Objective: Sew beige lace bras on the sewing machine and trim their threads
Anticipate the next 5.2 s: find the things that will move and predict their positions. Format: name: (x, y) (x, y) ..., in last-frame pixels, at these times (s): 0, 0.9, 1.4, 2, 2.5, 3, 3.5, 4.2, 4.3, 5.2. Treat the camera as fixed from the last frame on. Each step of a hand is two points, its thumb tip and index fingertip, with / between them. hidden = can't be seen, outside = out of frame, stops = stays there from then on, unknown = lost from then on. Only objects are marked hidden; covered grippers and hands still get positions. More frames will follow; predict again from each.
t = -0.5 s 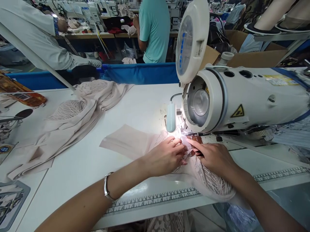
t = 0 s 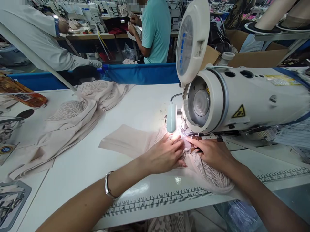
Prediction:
beige lace bra: (186, 157) (187, 153) (186, 151) (186, 149) (185, 146) (184, 144) (183, 144) (187, 148) stops
left hand: (188, 165)/(183, 151) (188, 165)/(183, 146) (190, 167)/(182, 149) (188, 161)/(181, 142) (178, 149)/(181, 144) (169, 141)/(175, 145) (164, 139)/(174, 143) (190, 160)/(183, 145) (185, 157)/(184, 143) (178, 152)/(185, 141)
right hand: (200, 148)/(185, 138) (203, 146)/(188, 141) (215, 152)/(194, 150) (206, 148)/(188, 142) (202, 146)/(188, 138) (202, 148)/(187, 139) (202, 147)/(190, 141) (193, 139)/(194, 135) (195, 136)/(194, 133) (204, 147)/(187, 140)

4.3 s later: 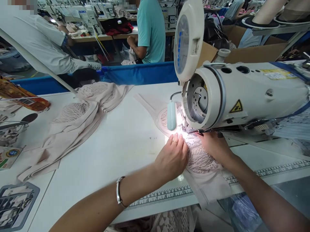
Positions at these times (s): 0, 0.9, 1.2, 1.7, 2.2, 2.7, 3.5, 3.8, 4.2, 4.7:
beige lace bra: (188, 146) (188, 148) (187, 148) (186, 148) (184, 148) (182, 148) (177, 147) (174, 143) stops
left hand: (187, 154)/(185, 140) (180, 150)/(186, 139) (177, 147)/(184, 137) (176, 145)/(184, 137) (174, 142)/(182, 135) (180, 143)/(186, 138) (185, 147)/(183, 148) (184, 142)/(180, 143) (183, 141)/(178, 141) (183, 142)/(177, 141)
right hand: (195, 134)/(195, 130) (205, 143)/(188, 137) (204, 143)/(187, 136) (205, 143)/(187, 135) (204, 143)/(188, 135) (202, 142)/(188, 136) (208, 143)/(190, 144) (199, 142)/(186, 142) (194, 144)/(184, 141) (193, 143)/(185, 143)

